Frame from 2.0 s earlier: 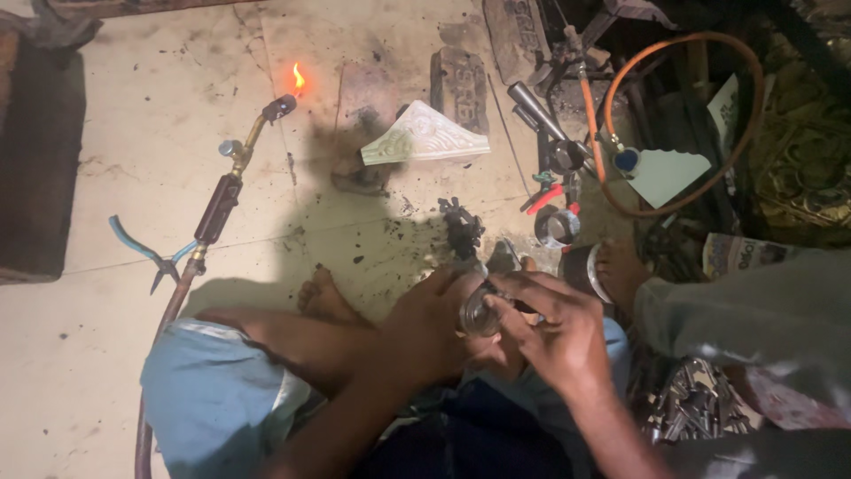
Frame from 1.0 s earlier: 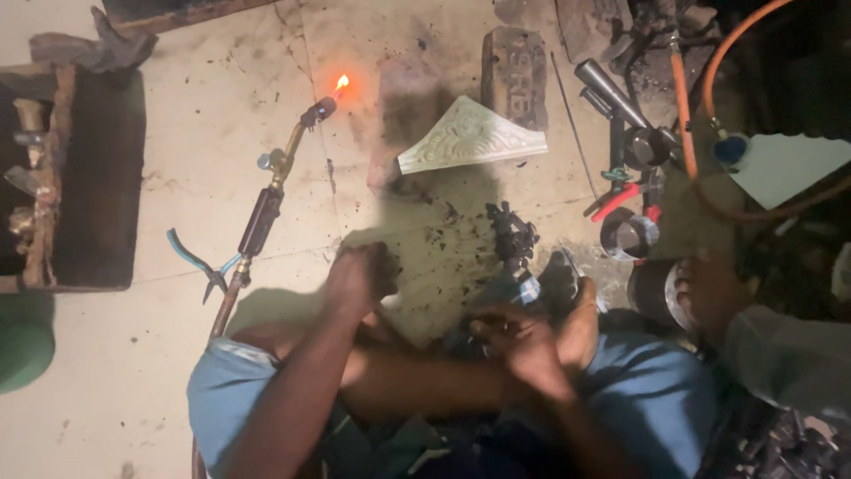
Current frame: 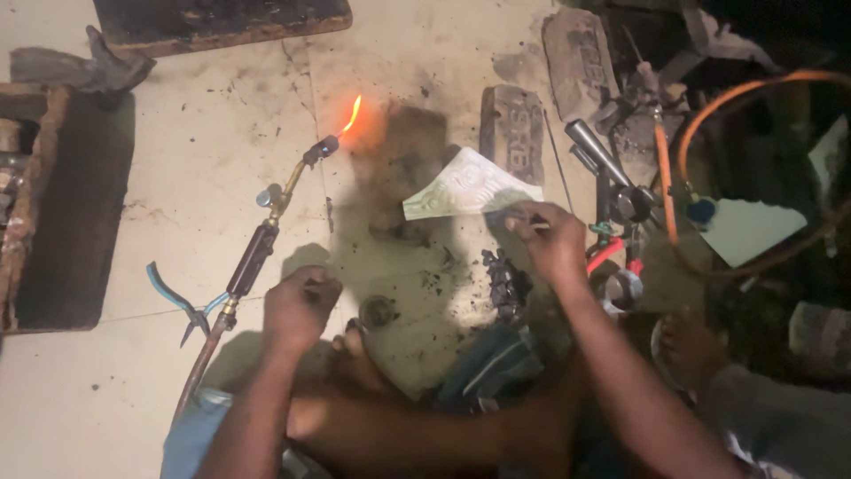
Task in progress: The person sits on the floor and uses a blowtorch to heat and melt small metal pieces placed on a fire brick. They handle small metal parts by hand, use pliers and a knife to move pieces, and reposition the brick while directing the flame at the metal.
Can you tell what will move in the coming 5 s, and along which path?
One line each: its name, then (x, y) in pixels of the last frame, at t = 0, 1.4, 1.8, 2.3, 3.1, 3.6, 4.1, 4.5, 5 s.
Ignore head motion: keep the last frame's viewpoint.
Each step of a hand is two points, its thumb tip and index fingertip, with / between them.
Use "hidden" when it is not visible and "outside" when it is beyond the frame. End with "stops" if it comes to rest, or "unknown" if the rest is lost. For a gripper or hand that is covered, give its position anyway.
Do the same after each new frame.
small dark rubbing pad: (507, 221) (450, 210) (448, 211) (447, 207) (430, 221) (475, 223) (500, 316) (485, 313) (480, 315)
blue-handled pliers: (193, 313) (193, 313) (193, 313) (193, 313) (193, 313) (199, 323) (191, 282) (184, 247) (258, 231)
brass blowtorch with dark handle: (266, 233) (266, 233) (266, 233) (266, 233) (266, 233) (266, 233) (266, 233) (266, 233) (286, 238)
left hand: (335, 286)/(323, 273) (354, 289)/(346, 280) (354, 289)/(347, 280) (355, 288)/(346, 281) (361, 286)/(351, 279) (170, 294)/(173, 259) (143, 368)/(143, 353) (182, 265)/(199, 269) (290, 243)/(269, 252)
right hand: (512, 224)/(520, 203) (456, 204)/(450, 193) (444, 205)/(445, 193) (448, 210)/(439, 199) (444, 223)/(430, 211) (494, 229)/(496, 219) (517, 318)/(515, 307) (500, 316)/(498, 304) (496, 318)/(495, 307)

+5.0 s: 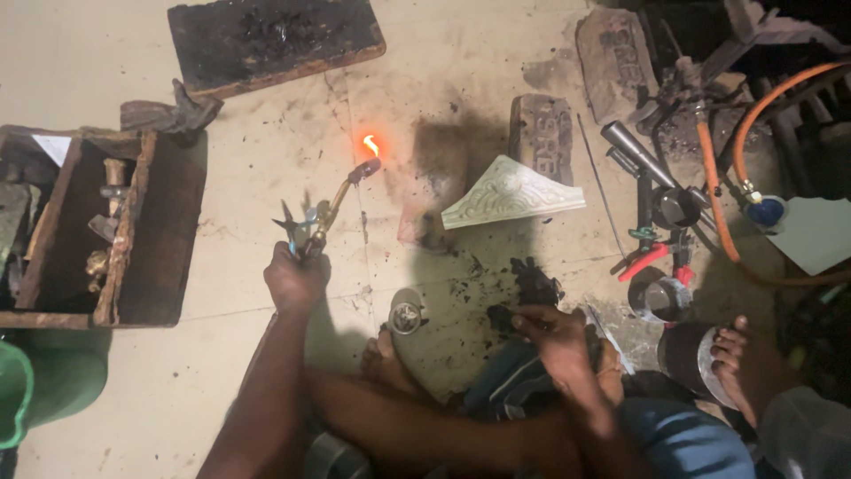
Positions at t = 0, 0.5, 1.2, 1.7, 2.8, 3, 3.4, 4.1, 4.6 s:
small dark rubbing pad: (501, 318) (499, 319) (494, 319) (493, 319) (495, 317) (511, 311) (510, 262) (510, 278) (512, 276)
blue-handled pliers: (291, 236) (347, 236) (402, 247) (422, 254) (429, 239) (418, 257) (410, 349) (425, 372) (434, 368)
brass blowtorch with dark handle: (316, 242) (361, 238) stops
triangular embossed silver plate: (509, 196) (509, 196) (509, 196) (509, 196) (507, 196) (494, 197) (477, 260) (489, 276) (499, 275)
left hand: (320, 247)/(302, 255) (363, 252)/(349, 238) (404, 264)/(405, 267) (422, 269)/(415, 273) (431, 254)/(418, 252) (422, 272)/(413, 258) (414, 374)/(401, 358) (427, 406)/(412, 382) (434, 400)/(422, 379)
right hand: (517, 322)/(517, 311) (513, 322)/(513, 311) (509, 323)/(508, 314) (507, 324)/(505, 313) (512, 322)/(511, 312) (530, 317)/(527, 305) (546, 271)/(533, 254) (509, 295)/(500, 279) (530, 291)/(514, 270)

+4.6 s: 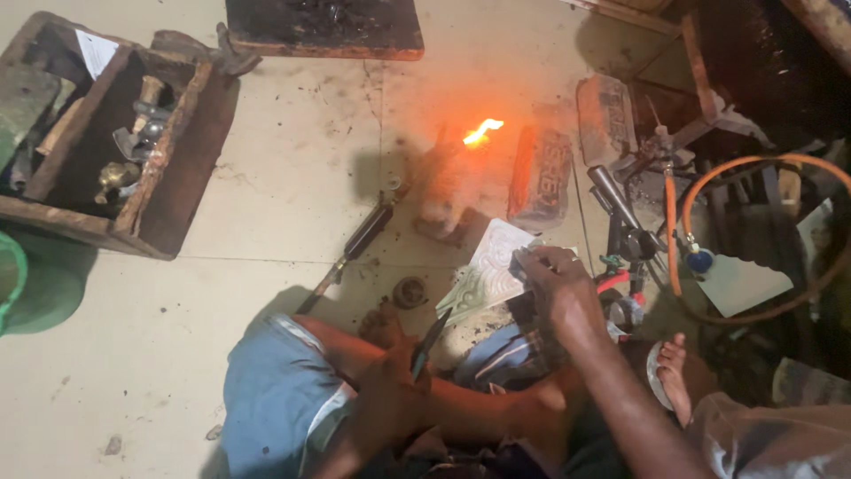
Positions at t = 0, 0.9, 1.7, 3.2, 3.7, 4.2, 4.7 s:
small dark rubbing pad: (521, 263) (507, 268) (508, 276) (522, 263) (514, 265) (510, 267) (508, 249)
right hand: (535, 278)/(524, 258) (518, 293)/(500, 273) (506, 306)/(492, 282) (529, 276)/(519, 263) (523, 268)/(524, 263) (518, 284)/(507, 267) (515, 261)/(508, 248)

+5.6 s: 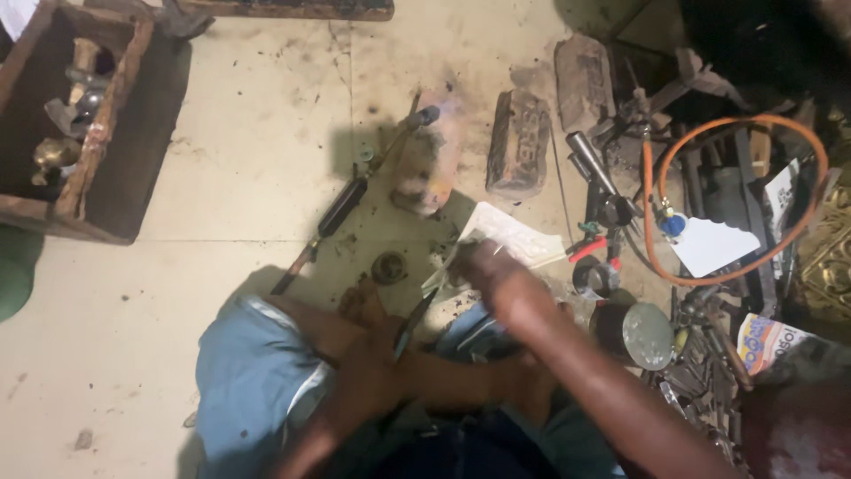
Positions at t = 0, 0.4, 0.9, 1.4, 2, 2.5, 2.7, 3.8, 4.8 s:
small dark rubbing pad: (459, 265) (463, 266) (484, 241) (491, 246) (522, 246) (512, 245) (507, 236) (507, 245) (533, 249)
blue-handled pliers: (414, 319) (413, 320) (415, 324) (411, 324) (406, 325) (409, 326) (404, 323) (405, 322) (394, 317)
triangular embossed silver plate: (492, 245) (492, 245) (485, 256) (480, 261) (481, 259) (481, 259) (477, 254) stops
left hand: (409, 349)/(402, 328) (407, 351)/(402, 336) (409, 349)/(403, 332) (403, 355)/(398, 340) (398, 355)/(393, 335) (399, 355)/(395, 334) (399, 353)/(395, 330) (400, 350)/(394, 326) (393, 344)/(385, 320)
right hand: (480, 273)/(466, 256) (477, 275)/(468, 262) (492, 255)/(482, 243) (495, 255)/(490, 263) (525, 255)/(525, 240) (517, 260)/(511, 247) (510, 252)/(509, 237) (517, 264)/(508, 250) (535, 256)/(537, 244)

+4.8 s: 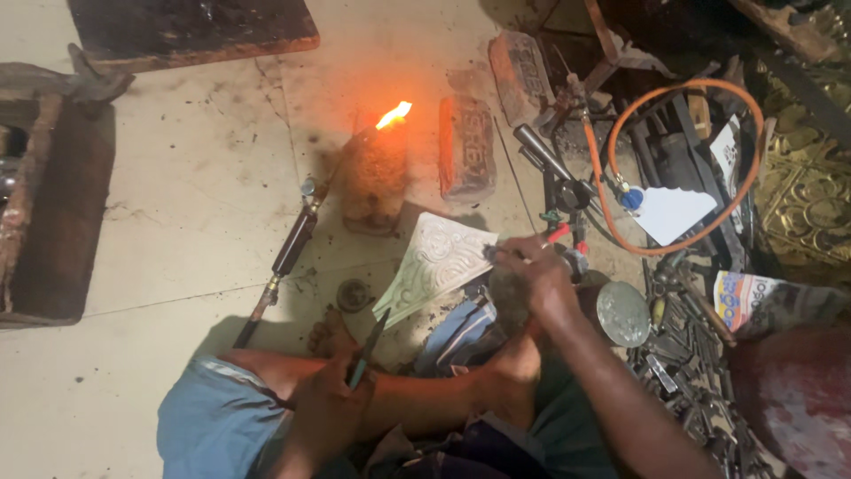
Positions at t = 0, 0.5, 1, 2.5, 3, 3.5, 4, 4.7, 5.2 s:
small dark rubbing pad: (492, 253) (529, 242) (474, 247) (480, 241) (471, 232) (495, 257) (516, 279) (505, 288) (501, 289)
blue-handled pliers: (367, 346) (366, 344) (366, 346) (367, 342) (372, 344) (366, 348) (336, 260) (310, 257) (333, 247)
triangular embossed silver plate: (437, 261) (442, 261) (436, 260) (435, 257) (439, 266) (445, 263) (395, 198) (379, 195) (382, 200)
left hand: (370, 373)/(359, 350) (365, 373)/(358, 354) (366, 379)/(360, 356) (366, 359)/(355, 336) (367, 361)/(353, 338) (367, 359)/(350, 337) (339, 278)/(327, 269) (323, 270)/(316, 277) (346, 253)/(334, 261)
right hand: (495, 259)/(495, 246) (549, 260)/(529, 238) (495, 276)/(473, 254) (497, 270)/(479, 254) (476, 239)/(468, 226) (515, 243)/(504, 227) (533, 279)/(533, 269) (515, 288)/(515, 276) (512, 285)/(512, 273)

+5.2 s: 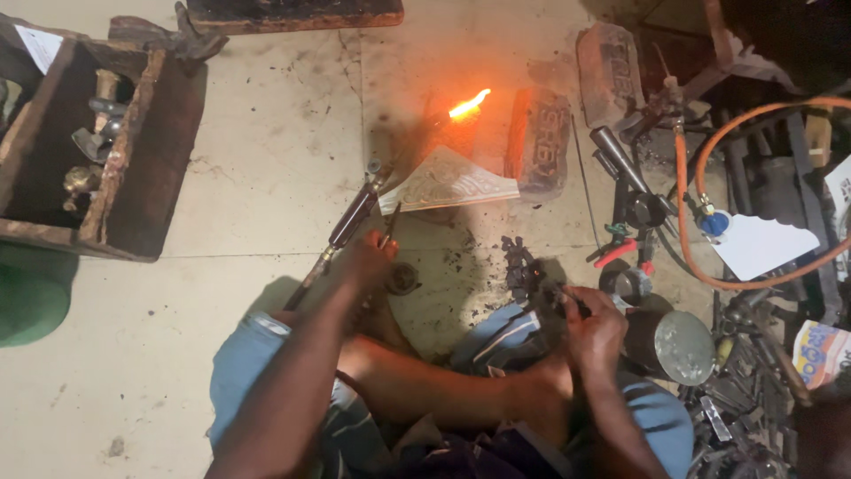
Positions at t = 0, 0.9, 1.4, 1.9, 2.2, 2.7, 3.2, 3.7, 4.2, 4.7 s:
small dark rubbing pad: (555, 298) hidden hidden (433, 192) (423, 196) (404, 204) (523, 195) (625, 288) (696, 338) (421, 284)
blue-handled pliers: (390, 229) (400, 239) (401, 235) (377, 229) (381, 229) (380, 229) (381, 231) (374, 244) (299, 236) (247, 265)
left hand: (401, 237)/(388, 243) (403, 262)/(396, 259) (404, 254)/(394, 248) (381, 242)/(376, 248) (386, 241)/(379, 246) (383, 246)/(378, 245) (383, 249)/(377, 252) (376, 260)/(368, 259) (307, 250)/(294, 255) (255, 283)/(248, 289)
right hand: (568, 297)/(570, 284) (408, 219)/(395, 213) (401, 195)/(387, 193) (443, 218)/(432, 207) (400, 218)/(384, 217) (407, 213)/(398, 204) (541, 193)/(542, 178) (652, 294)/(654, 281) (716, 335)/(721, 327) (427, 279)/(423, 271)

